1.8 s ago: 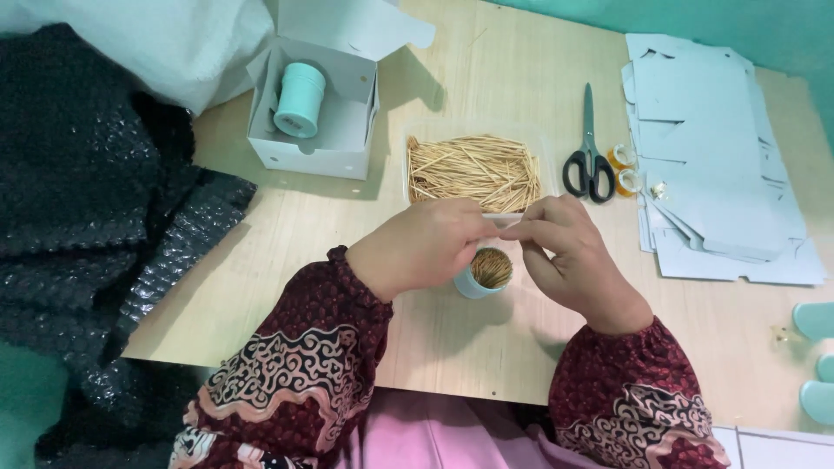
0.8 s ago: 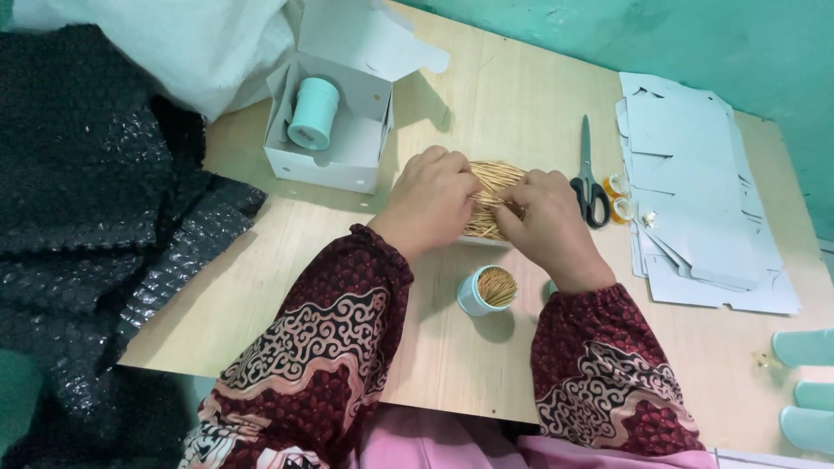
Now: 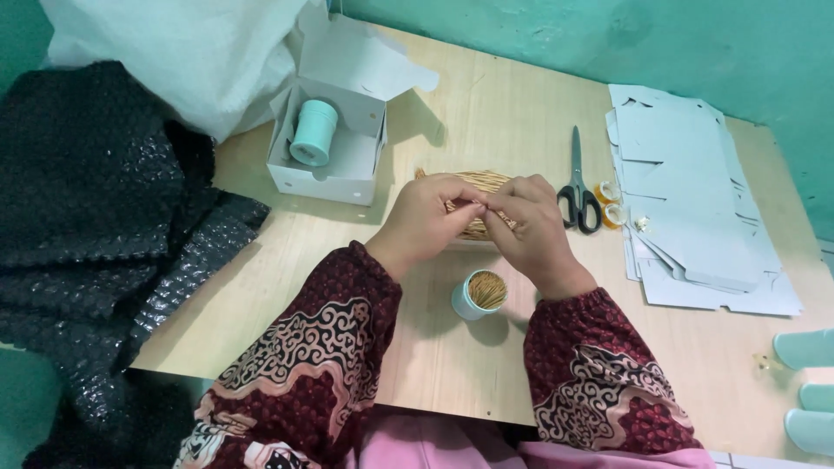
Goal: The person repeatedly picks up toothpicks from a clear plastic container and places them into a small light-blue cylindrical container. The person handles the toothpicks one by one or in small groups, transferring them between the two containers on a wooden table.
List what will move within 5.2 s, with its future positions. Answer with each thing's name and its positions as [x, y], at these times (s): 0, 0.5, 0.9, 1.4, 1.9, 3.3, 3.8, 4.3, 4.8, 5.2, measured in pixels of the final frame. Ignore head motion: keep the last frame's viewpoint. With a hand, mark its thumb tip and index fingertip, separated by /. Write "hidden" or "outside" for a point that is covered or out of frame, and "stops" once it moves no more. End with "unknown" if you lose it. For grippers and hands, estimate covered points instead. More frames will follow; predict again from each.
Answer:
small bunch of toothpicks: [485, 205] [468, 182] [491, 199] [485, 200] [462, 180] hidden hidden [478, 211] [486, 202] [495, 204]
left hand: [482, 209]/[487, 199] [462, 183]/[468, 172] [482, 201]/[491, 190] [480, 199]/[489, 190] [459, 179]/[464, 169] [420, 266]/[416, 276] [426, 266]/[422, 273] [471, 210]/[469, 214] [479, 194]/[483, 190] [491, 206]/[498, 189]
right hand: [481, 207]/[478, 203] [521, 185]/[510, 162] [497, 202]/[515, 193] [490, 205]/[493, 198] [484, 213]/[478, 210] [481, 217]/[480, 214] [480, 215]/[478, 214] [486, 212]/[486, 211] [488, 209]/[486, 207] [489, 212]/[492, 218]

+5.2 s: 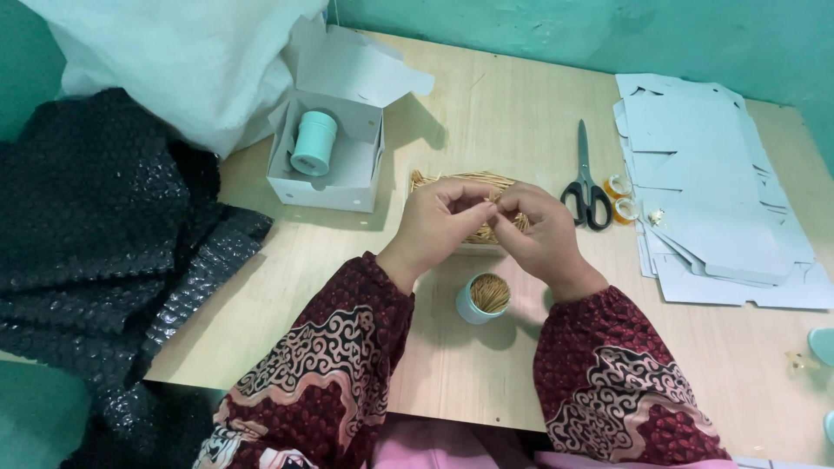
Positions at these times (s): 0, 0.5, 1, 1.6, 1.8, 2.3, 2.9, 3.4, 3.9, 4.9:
small bunch of toothpicks: [494, 205] [486, 202] [479, 198] [485, 197] [487, 197] [479, 190] [481, 190] [488, 196] [501, 203] [484, 191]
left hand: [490, 207]/[497, 189] [486, 201]/[491, 193] [479, 197]/[484, 190] [489, 194]/[492, 188] [487, 191]/[490, 184] [479, 187]/[481, 179] [481, 189]/[484, 184] [488, 194]/[490, 193] [497, 206]/[504, 202] [482, 190]/[486, 189]
right hand: [489, 213]/[492, 219] [465, 236]/[497, 163] [472, 242]/[501, 169] [515, 215]/[500, 201] [489, 218]/[491, 208] [487, 213]/[491, 214] [508, 198]/[503, 197] [515, 198]/[515, 197] [509, 198]/[508, 202] [501, 201]/[504, 189]

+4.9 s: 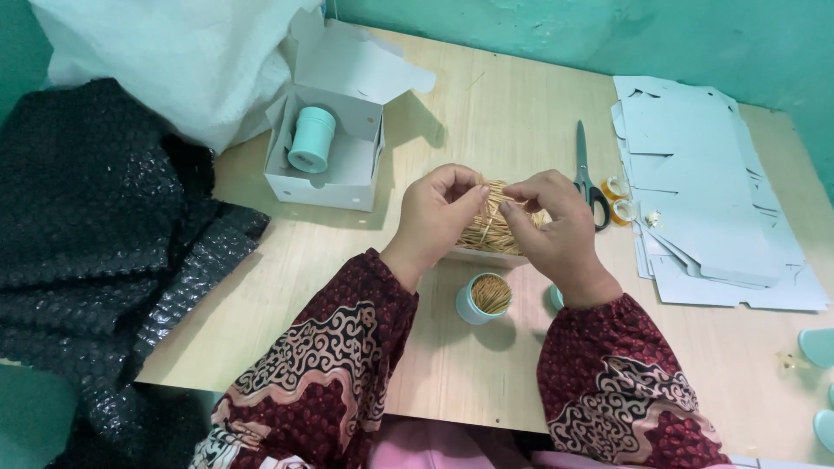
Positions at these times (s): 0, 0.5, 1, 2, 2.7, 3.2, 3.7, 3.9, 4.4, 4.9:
small bunch of toothpicks: [485, 190] [482, 194] [476, 189] [492, 203] [491, 206] [492, 206] [493, 204] [502, 204] [509, 219] [515, 280]
left hand: [483, 189]/[486, 189] [480, 182]/[481, 184] [474, 179]/[475, 177] [493, 198]/[494, 190] [490, 205]/[492, 201] [496, 206]/[497, 203] [491, 204]/[495, 198] [498, 212]/[501, 204] [512, 223]/[522, 219] [470, 293]/[524, 278]
right hand: [501, 201]/[505, 189] [486, 223]/[485, 222] [485, 225]/[483, 224] [495, 210]/[498, 201] [477, 233]/[497, 166] [475, 236]/[493, 178] [484, 237]/[509, 176] [513, 202]/[511, 183] [513, 217]/[514, 209] [518, 279]/[521, 277]

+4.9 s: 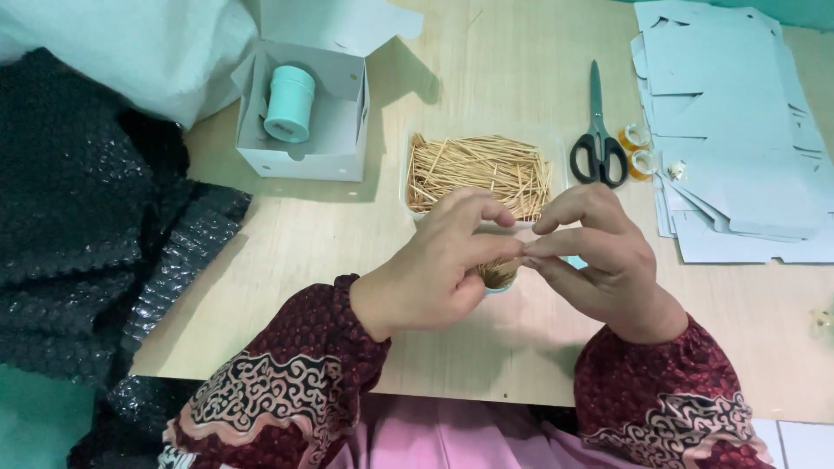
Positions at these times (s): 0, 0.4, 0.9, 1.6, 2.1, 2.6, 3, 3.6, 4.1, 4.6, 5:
small bunch of toothpicks: [520, 254] [512, 262] [499, 267] [489, 263] [492, 264] hidden hidden hidden hidden hidden hidden
left hand: [471, 268]/[531, 251] [471, 270]/[519, 265] [464, 269]/[498, 273] [474, 261]/[479, 256] [479, 265]/[474, 265] [486, 261]/[478, 260] [487, 257]/[473, 259] [478, 151]/[480, 150] [470, 147]/[478, 145] [442, 156]/[472, 148] [448, 149]/[467, 126]
right hand: [523, 252]/[526, 251] [520, 260]/[522, 257] [503, 267]/[504, 266] [495, 269]/[488, 264] [527, 249]/[494, 268] [546, 240]/[509, 257] [535, 241]/[503, 259] [509, 166]/[496, 165] [485, 186]/[479, 174] [474, 183]/[485, 182] [489, 167]/[487, 162]

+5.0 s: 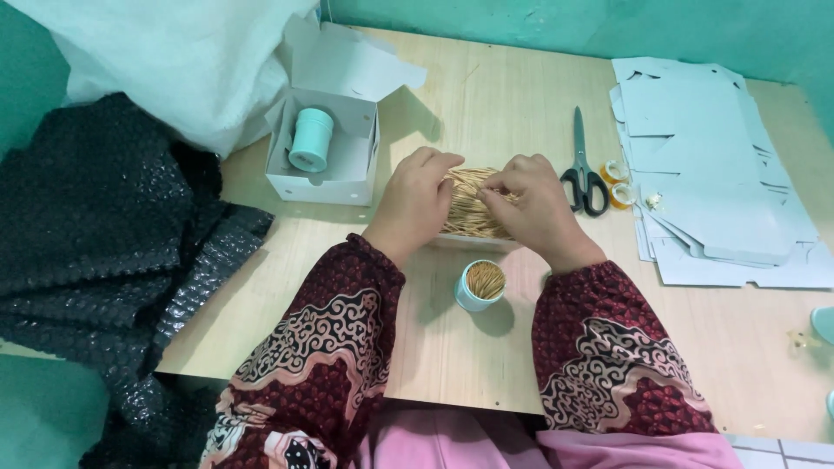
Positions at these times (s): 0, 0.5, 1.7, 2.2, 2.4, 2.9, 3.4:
left hand: [446, 178]/[463, 159] [482, 184]/[487, 166] [471, 173]/[477, 173] [488, 184]/[490, 192] [478, 178]/[477, 189] [483, 191]/[484, 195] [488, 192]/[489, 193]
right hand: [482, 194]/[480, 190] [492, 186]/[490, 180] [480, 202]/[480, 208] [482, 201]/[488, 210] [476, 208]/[492, 182] [460, 238]/[476, 151] [461, 232]/[477, 158]

